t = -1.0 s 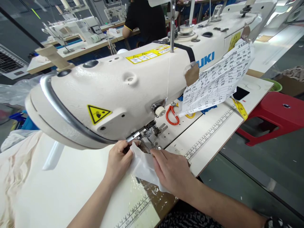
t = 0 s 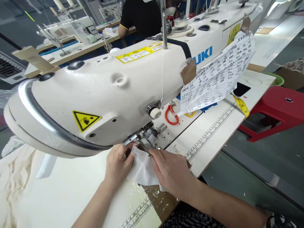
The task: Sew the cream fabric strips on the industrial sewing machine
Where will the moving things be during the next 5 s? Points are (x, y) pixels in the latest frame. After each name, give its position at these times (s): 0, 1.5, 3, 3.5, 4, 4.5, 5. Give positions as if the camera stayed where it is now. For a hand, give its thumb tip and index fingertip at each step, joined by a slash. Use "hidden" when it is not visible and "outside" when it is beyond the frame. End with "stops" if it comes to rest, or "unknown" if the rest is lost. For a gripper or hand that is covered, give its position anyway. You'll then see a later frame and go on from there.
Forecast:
wooden-handled awl: (147, 151) (168, 179) (154, 170) (160, 172) (165, 174) (171, 176) (171, 178)
sheer white fabric piece: (143, 169) (158, 185) (148, 166) (149, 168) (151, 170) stops
left hand: (131, 148)/(134, 147) (144, 163)/(144, 146) (135, 164)/(140, 150) unknown
right hand: (155, 159)/(150, 152) (176, 181)/(163, 171) (161, 182)/(158, 179) unknown

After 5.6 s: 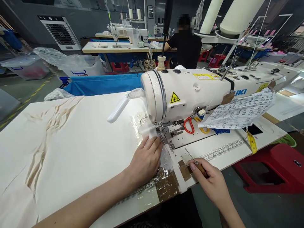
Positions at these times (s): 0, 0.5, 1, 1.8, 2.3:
wooden-handled awl: (196, 163) (197, 163) (198, 164) (167, 164) (163, 151)
sheer white fabric piece: (159, 149) (152, 136) (149, 133) (143, 126) (144, 125)
left hand: (160, 155)/(163, 143) (161, 157)/(165, 145) (161, 158)/(164, 144) (158, 147)/(159, 139) (157, 147)/(160, 138)
right hand: (191, 164)/(188, 166) (192, 164)/(189, 166) (193, 164)/(189, 166) (165, 162)/(159, 157) (162, 158)/(158, 152)

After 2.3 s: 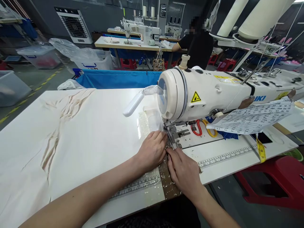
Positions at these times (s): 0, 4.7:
sheer white fabric piece: (153, 122) (155, 105)
left hand: (165, 145)/(168, 136) (134, 200)/(132, 198)

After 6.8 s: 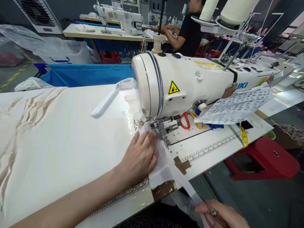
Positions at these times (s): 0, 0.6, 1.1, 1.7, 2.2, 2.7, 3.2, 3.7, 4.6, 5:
wooden-handled awl: hidden (199, 194) (184, 178) (177, 182) (178, 183) (176, 181) (172, 170) (171, 172) (164, 139) (163, 140)
sheer white fabric piece: (167, 172) (170, 166) (170, 165) (164, 174) (162, 168) (161, 163) (161, 154) (159, 162) (158, 144) (158, 144)
left hand: (157, 151)/(157, 138) (157, 151)/(157, 137) (157, 150)/(157, 137) (149, 145)/(155, 134) (150, 141)/(153, 130) (153, 149)/(158, 137) (152, 146)/(157, 134) (147, 133)/(150, 135) (152, 130)/(152, 133) (153, 130)/(150, 133)

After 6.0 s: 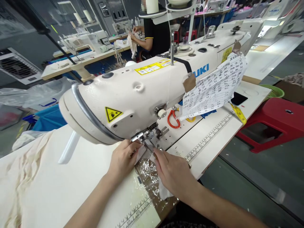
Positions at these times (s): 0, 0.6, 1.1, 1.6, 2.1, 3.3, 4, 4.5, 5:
wooden-handled awl: (153, 151) (192, 204) (190, 198) (188, 191) (177, 179) (159, 162) (152, 165) (154, 150) (153, 150)
sheer white fabric piece: (151, 160) (176, 200) (178, 205) (174, 205) (167, 198) (154, 183) (148, 179) (146, 165) (146, 165)
left hand: (140, 147)/(140, 147) (137, 159)/(148, 147) (137, 159)/(148, 146) (136, 158)/(147, 147) (137, 157)/(147, 150) (140, 157)/(144, 148) (139, 145)/(141, 145) stops
right hand: (158, 160)/(154, 150) (191, 207)/(181, 205) (186, 198)/(179, 199) (181, 199)/(175, 197) (172, 184)/(166, 180) (157, 166)/(153, 167) (154, 180)/(149, 169) (159, 160)/(154, 155) (158, 160)/(153, 154)

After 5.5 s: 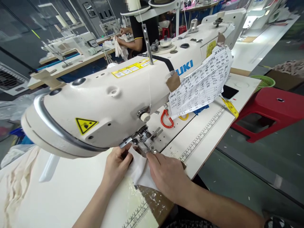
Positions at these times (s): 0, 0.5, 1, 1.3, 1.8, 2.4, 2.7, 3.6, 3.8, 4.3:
wooden-handled awl: (145, 153) (147, 153) (145, 153) (145, 153) (145, 152) (171, 189) (170, 189) (162, 178) (160, 177) (154, 174)
sheer white fabric piece: (141, 170) (140, 169) (139, 168) (141, 169) (140, 169) (157, 194) (157, 192) (157, 187) (156, 184) (149, 175)
left hand: (130, 151)/(133, 148) (132, 149)/(131, 148) (131, 150)/(133, 148) (133, 151)/(132, 147) (130, 150)/(133, 149) (137, 161)/(142, 151) (138, 166)/(141, 152) (142, 170)/(142, 151) (144, 172)/(144, 153) (141, 170)/(142, 153)
right hand: (152, 163)/(147, 156) (153, 165)/(148, 158) (152, 163)/(147, 156) (153, 163)/(147, 157) (152, 162)/(147, 153) (179, 196)/(168, 189) (177, 191)/(165, 189) (170, 181)/(159, 172) (168, 181)/(157, 170) (161, 177)/(151, 168)

